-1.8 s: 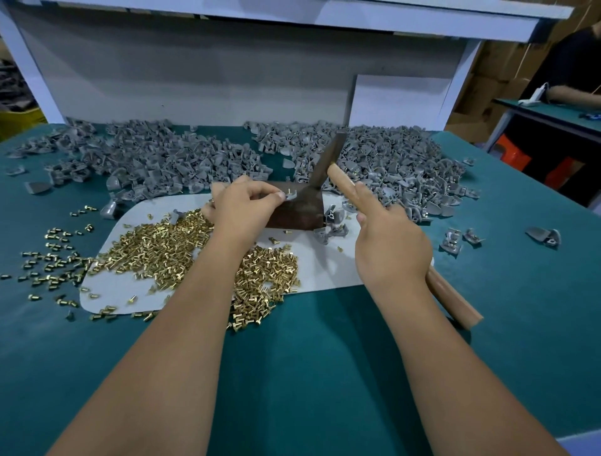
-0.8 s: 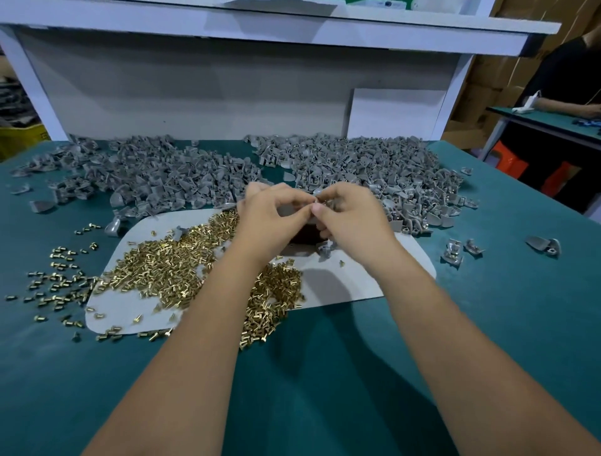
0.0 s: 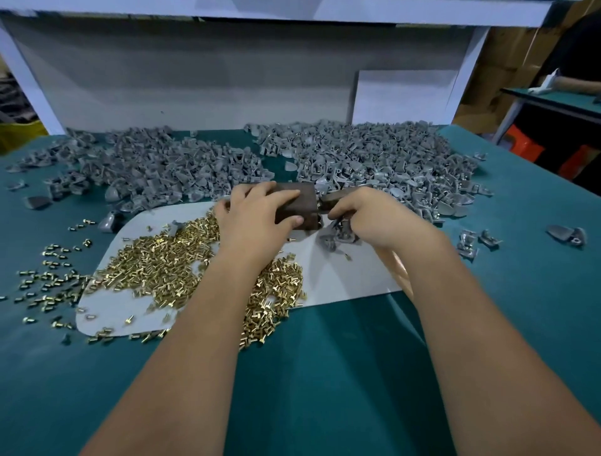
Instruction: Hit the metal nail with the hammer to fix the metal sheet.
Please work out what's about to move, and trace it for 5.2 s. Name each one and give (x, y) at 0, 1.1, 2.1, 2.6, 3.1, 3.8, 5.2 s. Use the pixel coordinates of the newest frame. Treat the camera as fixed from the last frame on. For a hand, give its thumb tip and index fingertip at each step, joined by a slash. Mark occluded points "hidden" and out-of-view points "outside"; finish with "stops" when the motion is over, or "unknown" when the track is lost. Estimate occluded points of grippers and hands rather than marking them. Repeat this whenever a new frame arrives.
small grey metal sheet: hidden (293, 192) (263, 194) (267, 198) (274, 207) (297, 194) (293, 208)
left hand: (300, 211)/(297, 183) (285, 197)/(292, 181) (251, 190)/(260, 182) (258, 196)/(265, 190) (269, 209)/(274, 204) (291, 193)/(298, 189) (285, 178)/(292, 181)
right hand: (357, 218)/(327, 219) (339, 200)/(320, 180) (306, 231)/(297, 238) (308, 191)/(305, 190) (339, 184)/(336, 185) (349, 180)/(341, 180) (291, 186)/(287, 180)

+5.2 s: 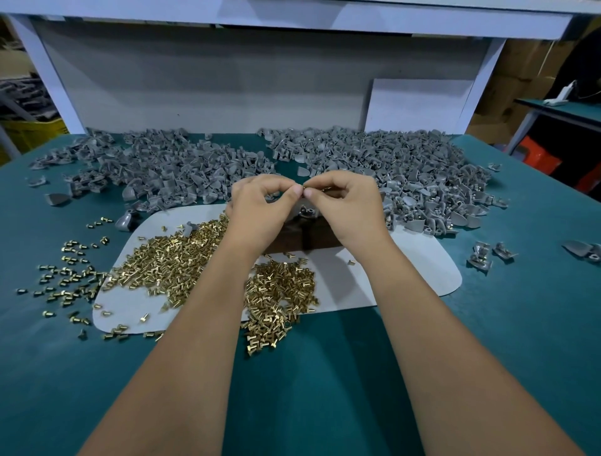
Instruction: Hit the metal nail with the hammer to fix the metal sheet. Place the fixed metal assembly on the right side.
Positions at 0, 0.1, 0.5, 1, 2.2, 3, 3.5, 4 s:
wooden-handled hammer: (416, 278) (416, 278) (416, 278) (416, 278) (416, 278) (416, 278) (416, 266) (417, 253)
left hand: (300, 184)/(307, 187) (299, 183)/(307, 186) (306, 206)/(311, 203) (305, 206)/(308, 207) (304, 207)/(305, 204) (305, 208)/(310, 205) (303, 206)/(305, 202) (297, 204)/(297, 203)
right hand: (306, 192)/(302, 186) (306, 194)/(302, 186) (316, 200)/(314, 200) (311, 205)/(307, 209) (309, 203)/(307, 204) (313, 200)/(311, 209) (358, 203)/(344, 195) (389, 232)/(401, 225)

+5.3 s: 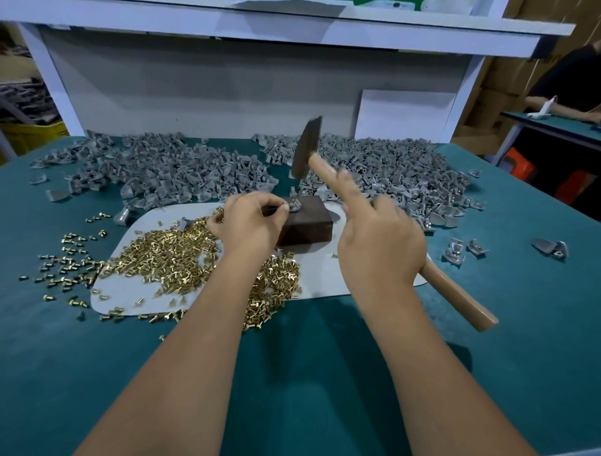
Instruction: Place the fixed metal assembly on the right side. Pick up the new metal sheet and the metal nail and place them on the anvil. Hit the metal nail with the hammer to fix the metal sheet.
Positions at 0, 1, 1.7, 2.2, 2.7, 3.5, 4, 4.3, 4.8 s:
wooden-handled hammer: (390, 236) (384, 240) (383, 247) (418, 254) (418, 266) (404, 261) stops
small grey metal sheet: (294, 205) (294, 205) (292, 207) (294, 204) (299, 207) (355, 154) hidden hidden hidden
left hand: (286, 203)/(288, 211) (285, 201)/(286, 204) (286, 201)/(287, 207) (290, 201)/(294, 207) (294, 202)/(298, 208) (281, 195)/(291, 193) (268, 199)/(280, 198) (203, 221)/(203, 198) (233, 196)/(227, 173)
right hand: (352, 219)/(345, 176) (347, 218)/(335, 174) (344, 222)/(332, 181) (393, 220)/(390, 212) (389, 231)/(390, 232) (348, 163)/(363, 137) (314, 191)/(315, 164) (272, 207)/(261, 188) (267, 212)/(256, 204)

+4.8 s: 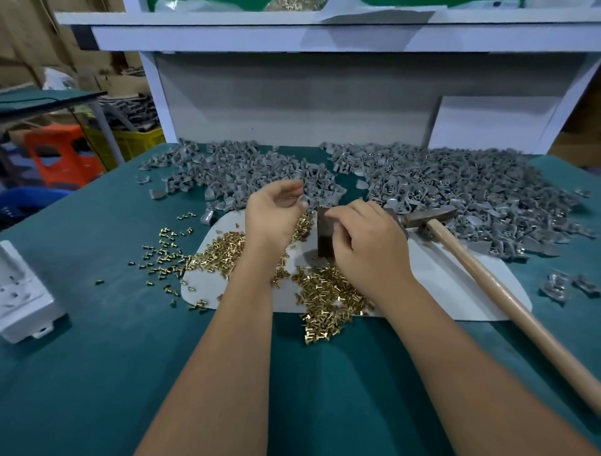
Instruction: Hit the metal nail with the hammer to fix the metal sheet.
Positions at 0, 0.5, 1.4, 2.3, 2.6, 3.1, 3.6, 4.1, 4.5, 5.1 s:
small grey metal sheet: (303, 202) (342, 210) (342, 223) (350, 222) stops
small brass nail: hidden hidden (364, 222) (364, 207) hidden hidden hidden hidden hidden hidden
left hand: (307, 205)/(303, 183) (339, 206)/(345, 195) (330, 220)/(350, 200) (346, 217)/(350, 216) (347, 221)/(351, 216) stops
right hand: (342, 224)/(331, 215) (326, 274)/(327, 274) (365, 226)/(362, 221) (368, 209)/(360, 202) (359, 214)/(355, 186) (356, 218)/(357, 186) (356, 219)/(354, 190) (359, 226)/(347, 209) (357, 216)/(350, 208) (354, 217)/(353, 220)

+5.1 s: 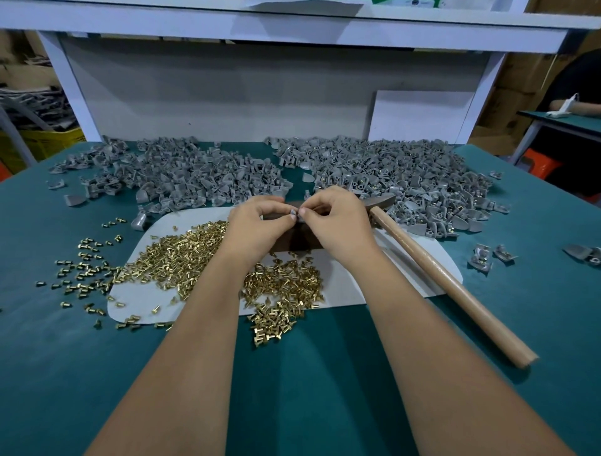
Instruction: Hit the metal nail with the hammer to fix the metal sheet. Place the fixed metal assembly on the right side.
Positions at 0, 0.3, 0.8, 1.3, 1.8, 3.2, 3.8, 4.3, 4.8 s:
wooden-handled hammer: (436, 271) (436, 271) (436, 271) (436, 271) (436, 271) (436, 271) (441, 259) (416, 251) (413, 252)
right hand: (299, 210)/(298, 212) (300, 204)/(297, 211) (300, 205)/(297, 211) (311, 194)/(302, 208) (300, 206)/(296, 208) (304, 210)/(298, 209) (409, 236)/(415, 230) (369, 211)/(369, 199) (364, 224)/(354, 184)

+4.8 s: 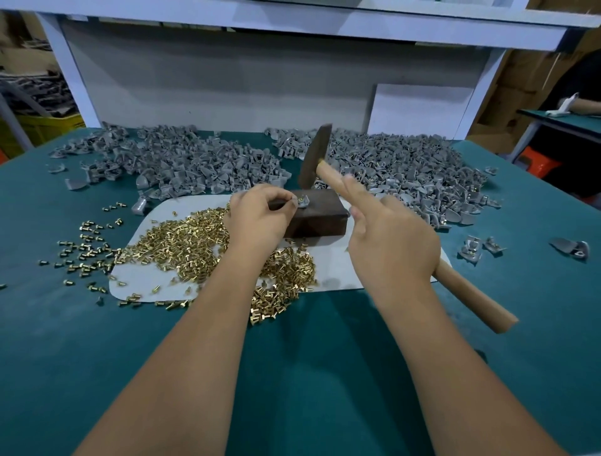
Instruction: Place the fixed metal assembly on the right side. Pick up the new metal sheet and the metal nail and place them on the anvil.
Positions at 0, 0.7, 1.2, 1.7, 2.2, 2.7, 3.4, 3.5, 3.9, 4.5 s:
wooden-handled hammer: (404, 237) (399, 235) (399, 237) (413, 234) (423, 262) (423, 263) (423, 263) (423, 263) (423, 257) (415, 238)
right hand: (359, 212)/(350, 173) (358, 211)/(351, 170) (359, 214)/(351, 170) (383, 196)/(379, 161) (376, 206)/(375, 198) (303, 195)/(303, 198) (308, 195)/(302, 198) (307, 194)/(301, 198) (385, 222)/(394, 232) (373, 198)/(367, 166)

